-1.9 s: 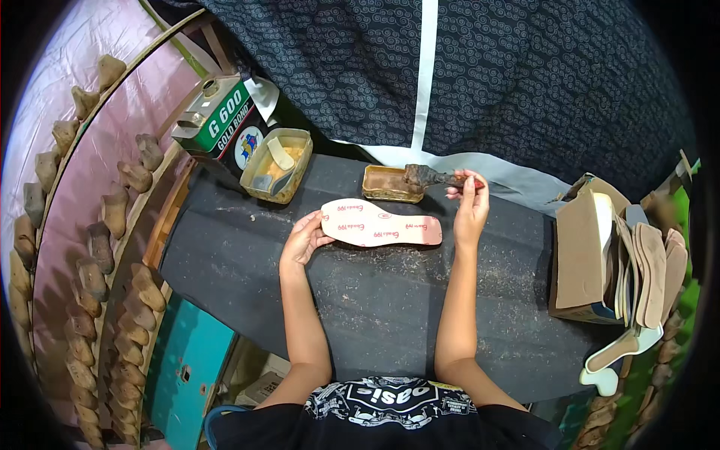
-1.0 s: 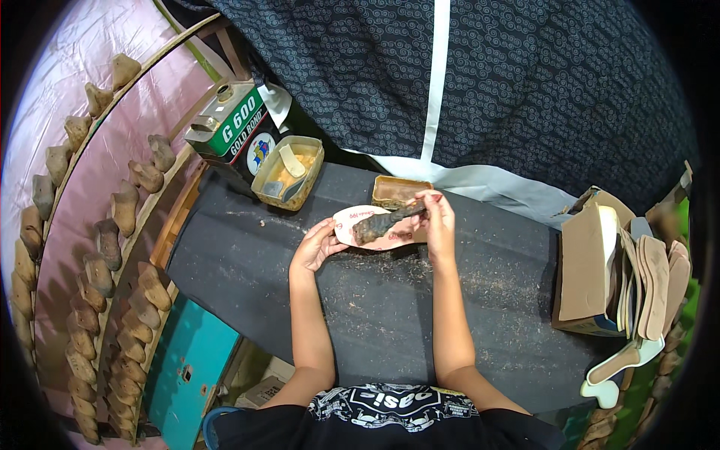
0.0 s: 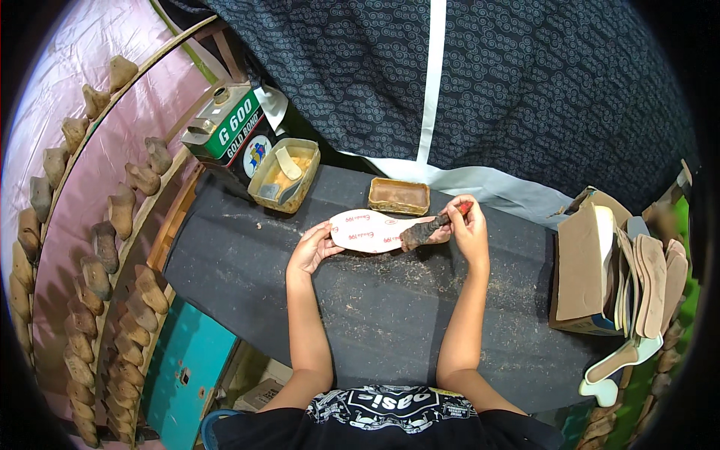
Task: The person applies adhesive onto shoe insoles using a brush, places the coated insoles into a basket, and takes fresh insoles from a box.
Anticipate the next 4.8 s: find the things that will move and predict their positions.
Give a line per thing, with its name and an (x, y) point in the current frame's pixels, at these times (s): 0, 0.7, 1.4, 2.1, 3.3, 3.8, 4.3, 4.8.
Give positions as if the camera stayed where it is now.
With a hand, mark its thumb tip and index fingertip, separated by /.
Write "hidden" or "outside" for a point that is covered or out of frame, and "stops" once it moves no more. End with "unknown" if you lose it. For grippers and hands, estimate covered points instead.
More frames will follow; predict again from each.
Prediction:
glue brush with red handle: (433, 225) (424, 224) (390, 218) (389, 219) (391, 220) (410, 210) (414, 212) (439, 199)
right hand: (452, 206)/(452, 204) (443, 207)/(441, 206) (410, 206)/(409, 204) (412, 205)/(411, 202) (411, 210)/(412, 204) (436, 201)/(435, 196) (436, 202)/(437, 198) (457, 199)/(460, 198)

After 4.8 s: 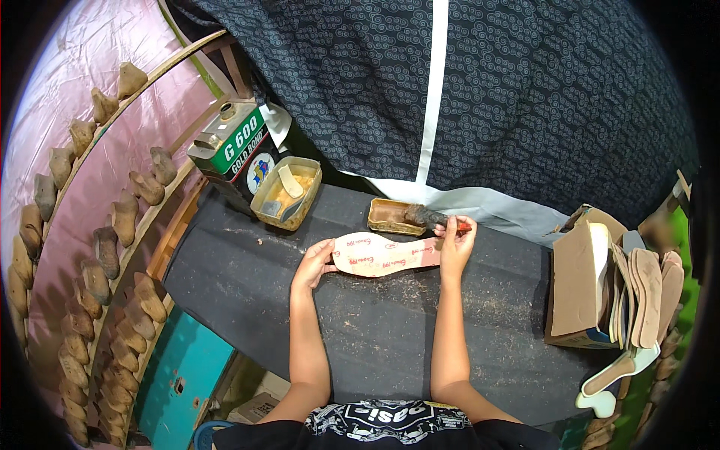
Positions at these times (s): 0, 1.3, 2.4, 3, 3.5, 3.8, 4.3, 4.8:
glue brush with red handle: (436, 219) (416, 229) (380, 234) (440, 234) (432, 238) (454, 242) (391, 252) (434, 245)
right hand: (453, 219)/(456, 218) (447, 218)/(446, 217) (402, 227)/(401, 222) (464, 222)/(463, 221) (454, 225)/(452, 223) (478, 225)/(476, 226) (404, 235)/(404, 235) (455, 229)/(452, 228)

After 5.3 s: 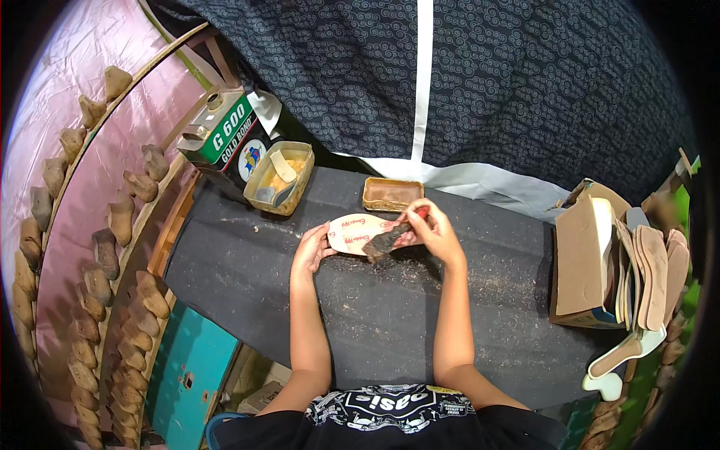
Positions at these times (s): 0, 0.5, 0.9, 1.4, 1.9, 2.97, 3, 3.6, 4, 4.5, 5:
glue brush with red handle: (395, 234) (454, 225) (402, 224) (461, 227) (424, 220) (442, 195) (439, 195) (433, 196) (456, 211) (432, 217) (470, 217)
right hand: (413, 213)/(410, 211) (478, 207)/(474, 206) (420, 208)/(416, 206) (486, 211)/(482, 210) (448, 203)/(444, 201) (463, 196)/(466, 193) (457, 196)/(461, 193) (446, 197)/(449, 195) (490, 199)/(484, 197) (462, 200)/(454, 199) (498, 205)/(491, 204)

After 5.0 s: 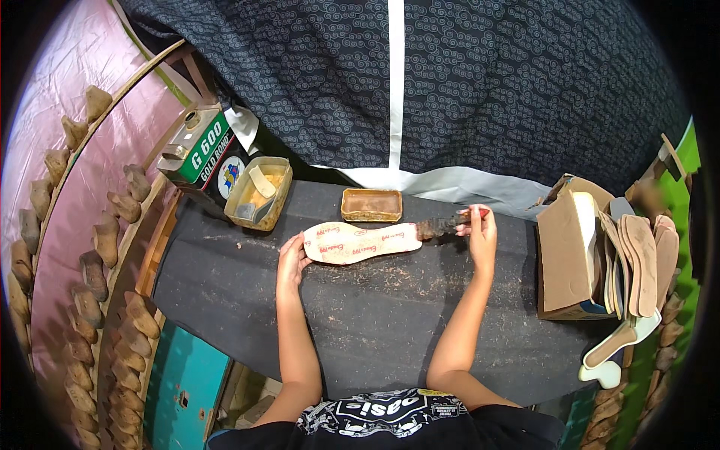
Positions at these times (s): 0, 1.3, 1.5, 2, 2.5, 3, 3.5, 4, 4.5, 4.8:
glue brush with red handle: (450, 222) (410, 219) (394, 221) (452, 219) (423, 222) (431, 228) (450, 228) (422, 230) (439, 227) (415, 230)
right hand: (477, 208)/(471, 207) (437, 202)/(430, 201) (416, 204)/(410, 204) (479, 208)/(474, 208) (450, 207)/(445, 206) (460, 209)/(453, 208) (475, 211)/(470, 211) (445, 208)/(439, 210) (467, 208)/(460, 209) (437, 207)/(430, 209)

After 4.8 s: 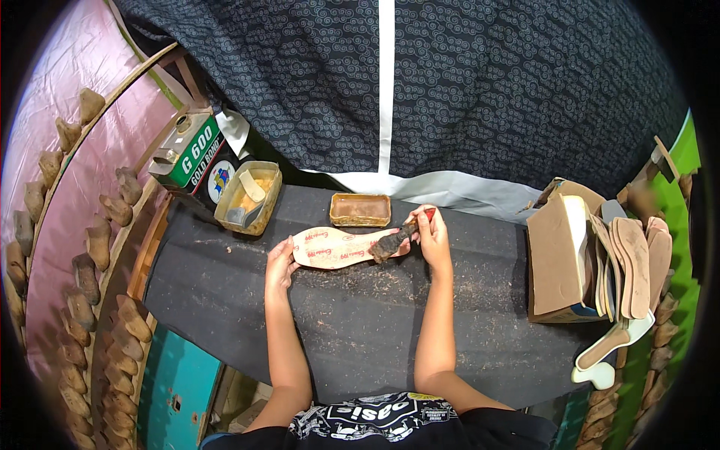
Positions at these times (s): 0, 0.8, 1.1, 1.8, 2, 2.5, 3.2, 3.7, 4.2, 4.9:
pale insole with red lettering: (350, 247) (349, 246) (350, 247) (350, 246) (349, 246) (350, 247) (348, 246) (349, 250) (349, 259) (299, 255)
glue brush with red handle: (403, 234) (435, 227) (436, 232) (437, 226) (432, 228) (398, 207) (395, 205) stops
left hand: (290, 237)/(298, 239) (289, 237)/(297, 238) (290, 236)/(298, 239) (290, 236)/(298, 239) (289, 236)/(297, 239) (289, 237)/(297, 238) (288, 237)/(296, 238) (284, 237)/(294, 237) (285, 237)/(295, 236) (208, 260)/(239, 230)
right hand: (425, 212)/(418, 213) (460, 213)/(454, 213) (460, 214)/(454, 213) (464, 213)/(458, 211) (458, 212)/(453, 210) (424, 208)/(424, 205) (421, 207)/(420, 198) (450, 219)/(431, 230) (428, 219)/(378, 247) (374, 225)/(319, 259)

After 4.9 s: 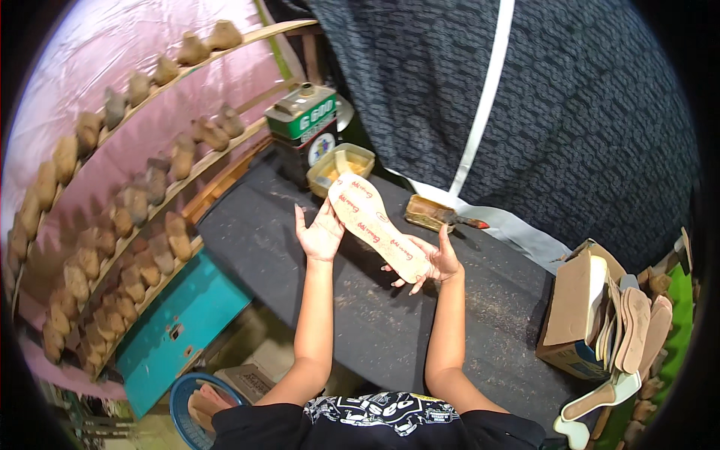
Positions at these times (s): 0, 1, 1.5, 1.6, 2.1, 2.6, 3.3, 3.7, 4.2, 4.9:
pale insole with red lettering: (377, 229) (228, 415) (219, 409) (215, 403) (215, 403) (215, 403) hidden hidden hidden hidden
tan insole with dark smudges: (634, 330) (634, 330) (634, 330) (634, 330) (634, 330) (634, 330) (634, 330) (634, 329) (635, 326) (474, 278)
left hand: (297, 206)/(335, 191) (187, 419)/(200, 406) (174, 416)/(190, 408) (180, 418)/(195, 410) (210, 379)/(217, 372) (325, 351)/(338, 335) (553, 369)/(555, 365) (596, 353)/(597, 353) (600, 335)/(601, 340) (434, 240)/(467, 219)
right hand: (449, 223)/(394, 237) (234, 403)/(241, 416) (224, 403)/(231, 404) (229, 403)/(237, 401) (254, 378)/(253, 376) (395, 384)/(383, 384) (582, 395)/(584, 393) (620, 359)/(640, 356) (620, 356)/(641, 350) (488, 343)/(500, 320)

